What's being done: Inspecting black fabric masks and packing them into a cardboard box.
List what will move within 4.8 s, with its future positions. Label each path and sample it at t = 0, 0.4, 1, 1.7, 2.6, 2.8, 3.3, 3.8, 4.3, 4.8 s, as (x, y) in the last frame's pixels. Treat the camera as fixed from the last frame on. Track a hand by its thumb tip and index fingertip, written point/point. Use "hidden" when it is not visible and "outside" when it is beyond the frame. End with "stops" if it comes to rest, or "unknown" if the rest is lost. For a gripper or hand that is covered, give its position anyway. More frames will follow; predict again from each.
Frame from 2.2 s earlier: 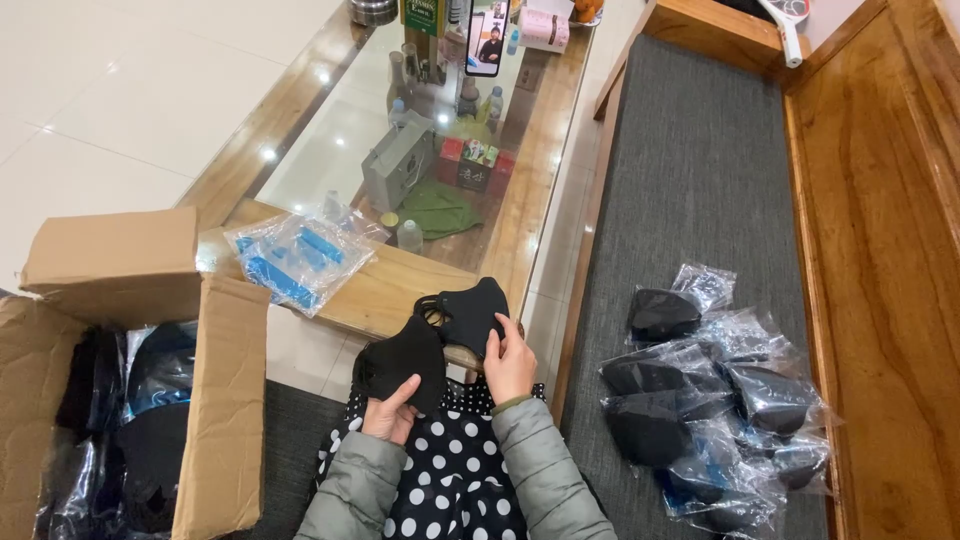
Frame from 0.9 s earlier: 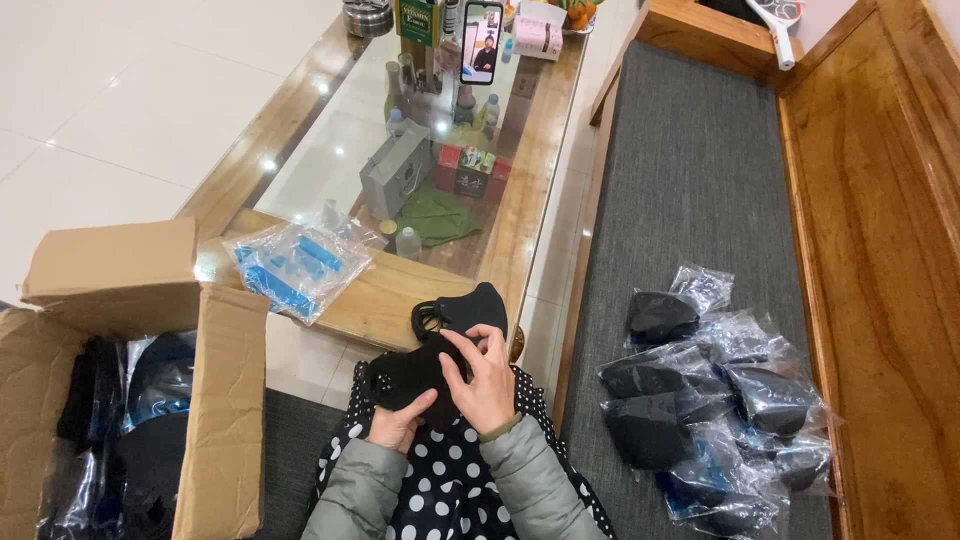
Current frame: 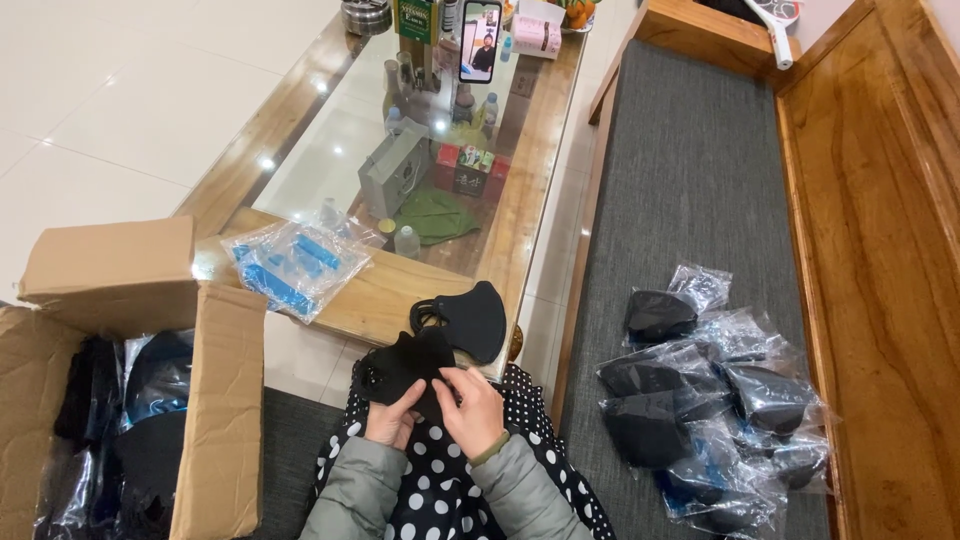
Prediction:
black fabric mask: (422, 360) (456, 323) (465, 317) (467, 318) (474, 314) (474, 314) (474, 314) hidden hidden hidden
black fabric mask: hidden hidden hidden hidden hidden hidden (420, 359) (468, 313) stops
left hand: (422, 384)/(409, 358) (405, 385)/(393, 360) (407, 384)/(400, 363) (410, 381)/(396, 357) (432, 389)/(420, 362) (430, 387)/(418, 362) (424, 388)/(409, 358) (409, 390)/(400, 366) (410, 379)/(407, 361) (402, 378)/(394, 357)
right hand: (437, 381)/(440, 372) (472, 343)/(475, 346) (493, 330)/(499, 309) (489, 333)/(489, 311) (443, 354)/(441, 340) (438, 365)/(439, 359) (444, 377)/(442, 368) (491, 326)/(498, 317) (488, 322)/(502, 291) (483, 325)/(488, 288)

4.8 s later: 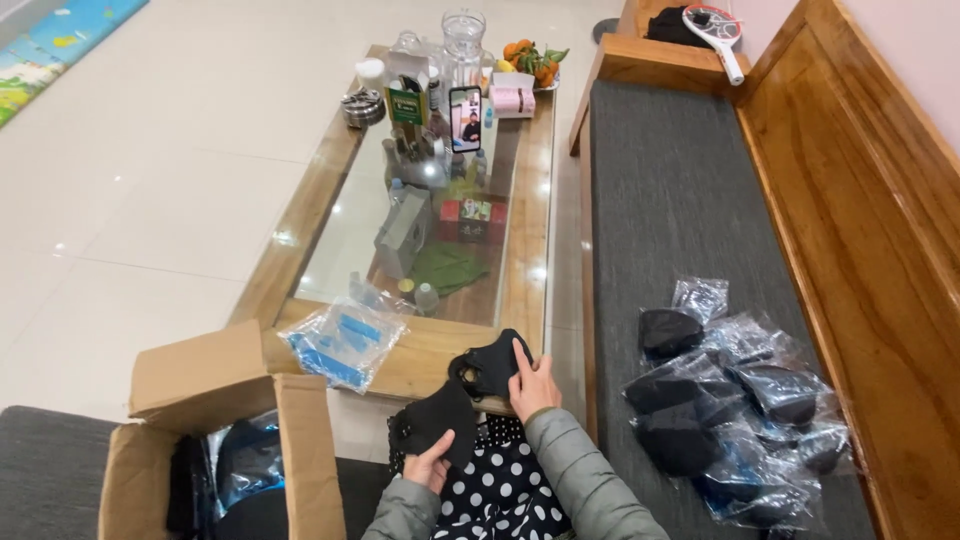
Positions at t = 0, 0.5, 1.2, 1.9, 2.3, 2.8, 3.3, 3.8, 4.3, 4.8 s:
stack of black fabric masks: (439, 422) (424, 431) (468, 427) (445, 441) (440, 440) (431, 427) (439, 420) (454, 412) (475, 417) (475, 424)
black fabric mask: hidden hidden hidden (472, 423) (480, 410) (503, 368) (503, 366) (504, 365) (504, 357) (504, 357)
left hand: (451, 434)/(440, 415) (440, 444)/(426, 423) (483, 435)/(431, 454) (480, 441)/(466, 428) (467, 447)/(456, 436) (449, 437)/(431, 424) (454, 427)/(438, 418) (467, 422)/(452, 408) (483, 428)/(462, 410) (488, 434)/(475, 418)
right hand: (516, 374)/(515, 339) (515, 376)/(513, 344) (501, 388)/(494, 375) (491, 444)/(493, 436) (508, 402)/(501, 392) (524, 376)/(529, 356) (517, 382)/(515, 360) (517, 384)/(516, 362) (526, 372)/(521, 356) (502, 386)/(499, 380)

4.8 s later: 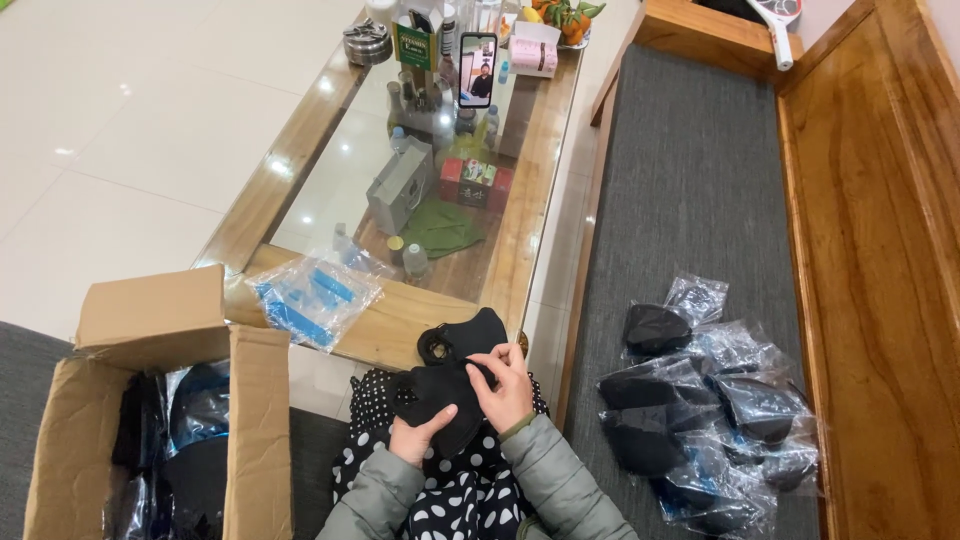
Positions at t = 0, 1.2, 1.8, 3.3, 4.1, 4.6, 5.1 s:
stack of black fabric masks: (438, 397) (383, 385) (393, 385) (427, 395) (406, 389) (387, 385) (394, 383)
black fabric mask: hidden hidden hidden hidden (420, 376) (472, 339) (475, 341)
left hand: (451, 409)/(442, 390) (399, 396)/(378, 381) (408, 398)/(389, 380) (438, 404)/(420, 380) (433, 401)/(421, 377) (406, 397)/(384, 381) (412, 397)/(396, 380)
right hand: (470, 365)/(468, 358) (495, 355)/(500, 350) (499, 353)/(503, 329) (464, 359)/(463, 340) (451, 387)/(450, 385) (492, 352)/(495, 349) (497, 353)/(508, 330)

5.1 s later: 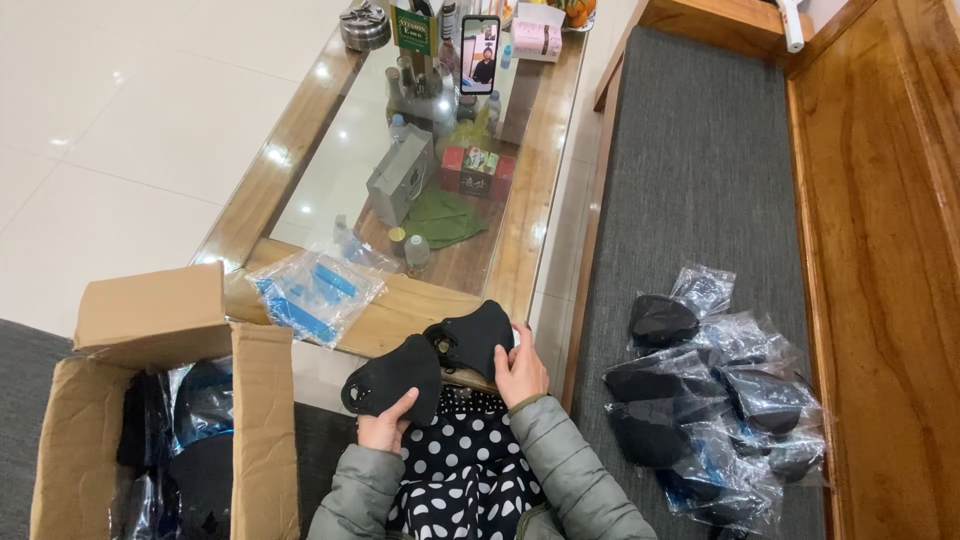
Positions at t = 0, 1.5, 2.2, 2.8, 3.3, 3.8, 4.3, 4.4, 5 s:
stack of black fabric masks: (396, 380) (430, 393) (406, 386) (380, 380) (394, 379) (401, 379) (415, 381) (420, 383) (425, 394)
black fabric mask: hidden hidden (422, 371) (474, 333) stops
left hand: (415, 394)/(398, 376) (447, 403)/(435, 382) (434, 397)/(421, 375) (397, 389)/(378, 370) (411, 393)/(391, 370) (417, 392)/(400, 368) (426, 394)/(412, 370) (429, 396)/(414, 372) (441, 400)/(430, 377)
right hand: (500, 348)/(511, 324) (468, 358)/(463, 343) (448, 387)/(450, 383) (495, 345)/(505, 332) (497, 352)/(504, 322) (496, 351)/(500, 324) (496, 347)/(500, 321) (485, 345)/(488, 321) (454, 369)/(454, 365)

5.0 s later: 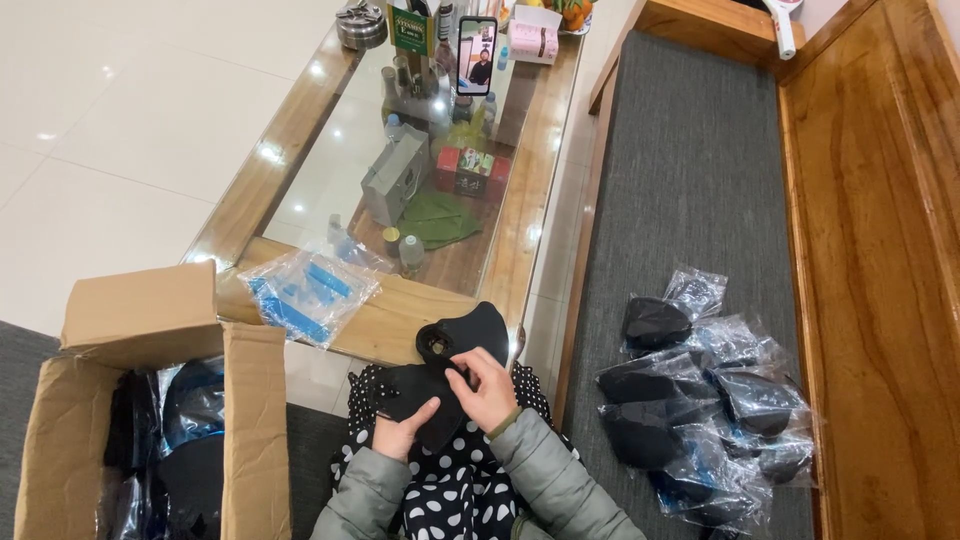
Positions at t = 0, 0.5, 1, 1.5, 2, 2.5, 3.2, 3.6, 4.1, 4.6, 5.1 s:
stack of black fabric masks: (420, 395) (403, 385) (371, 381) (382, 381) (390, 381) (398, 382) (429, 394) (425, 397) (402, 386) (378, 380) (385, 380)
black fabric mask: hidden (419, 366) (464, 331) (471, 337) (473, 337) (471, 337) (475, 331) (475, 331) (475, 331) hidden hidden
black fabric mask: hidden hidden hidden hidden hidden hidden hidden hidden (416, 372) (465, 333) (472, 338)
left hand: (436, 401)/(425, 378) (433, 402)/(427, 386) (392, 390)/(379, 394) (404, 393)/(383, 375) (411, 395)/(393, 375) (415, 396)/(396, 375) (441, 406)/(433, 386) (443, 407)/(434, 387) (431, 401)/(422, 383) (399, 393)/(385, 386) (407, 396)/(391, 387)
right hand: (450, 370)/(450, 365) (444, 386)/(448, 386) (484, 348)/(491, 339) (493, 352)/(500, 336) (483, 357)/(493, 329) (481, 356)/(492, 329) (469, 353)/(469, 332) (453, 367)/(455, 366) (440, 391)/(443, 386) (480, 354)/(483, 352) (489, 357)/(508, 332)

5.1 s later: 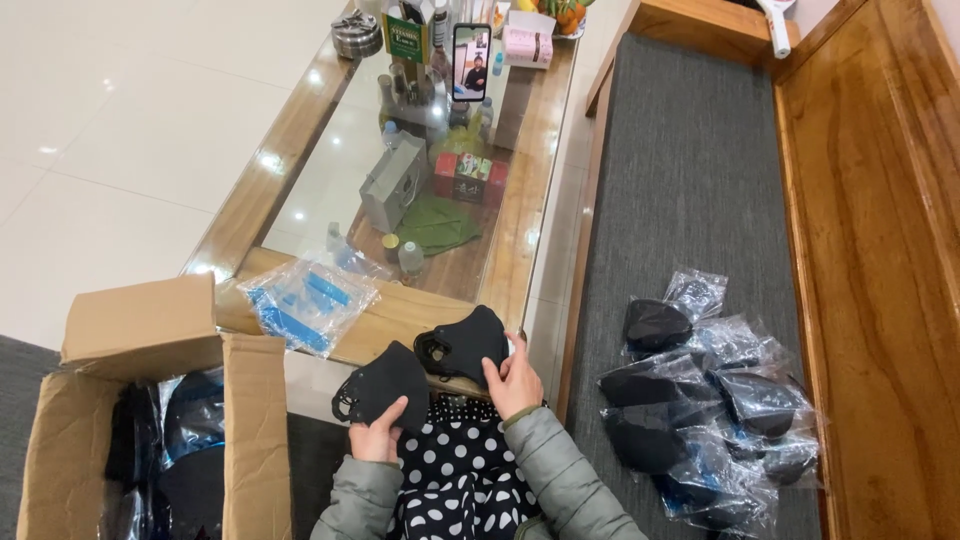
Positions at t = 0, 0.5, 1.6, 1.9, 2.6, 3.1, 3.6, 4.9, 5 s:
stack of black fabric masks: (384, 386) (406, 387) (426, 394) (435, 400) (402, 389) (402, 396) (381, 388) (410, 388) (417, 391)
black fabric mask: hidden hidden hidden hidden (416, 375) (427, 374) (470, 342) stops
left hand: (406, 401)/(390, 392) (423, 403)/(413, 385) (437, 408)/(428, 386) (448, 415)/(444, 393) (424, 399)/(419, 391) (423, 404)/(416, 394) (399, 398)/(384, 390) (423, 401)/(409, 378) (430, 402)/(417, 382)
right hand: (487, 360)/(506, 335) (481, 364)/(490, 336) (486, 349)/(484, 334) (463, 362)/(460, 352) (438, 401)/(441, 390) (464, 375)/(462, 365) (495, 360)/(498, 357) (484, 361)/(488, 337) (476, 357)/(475, 337)

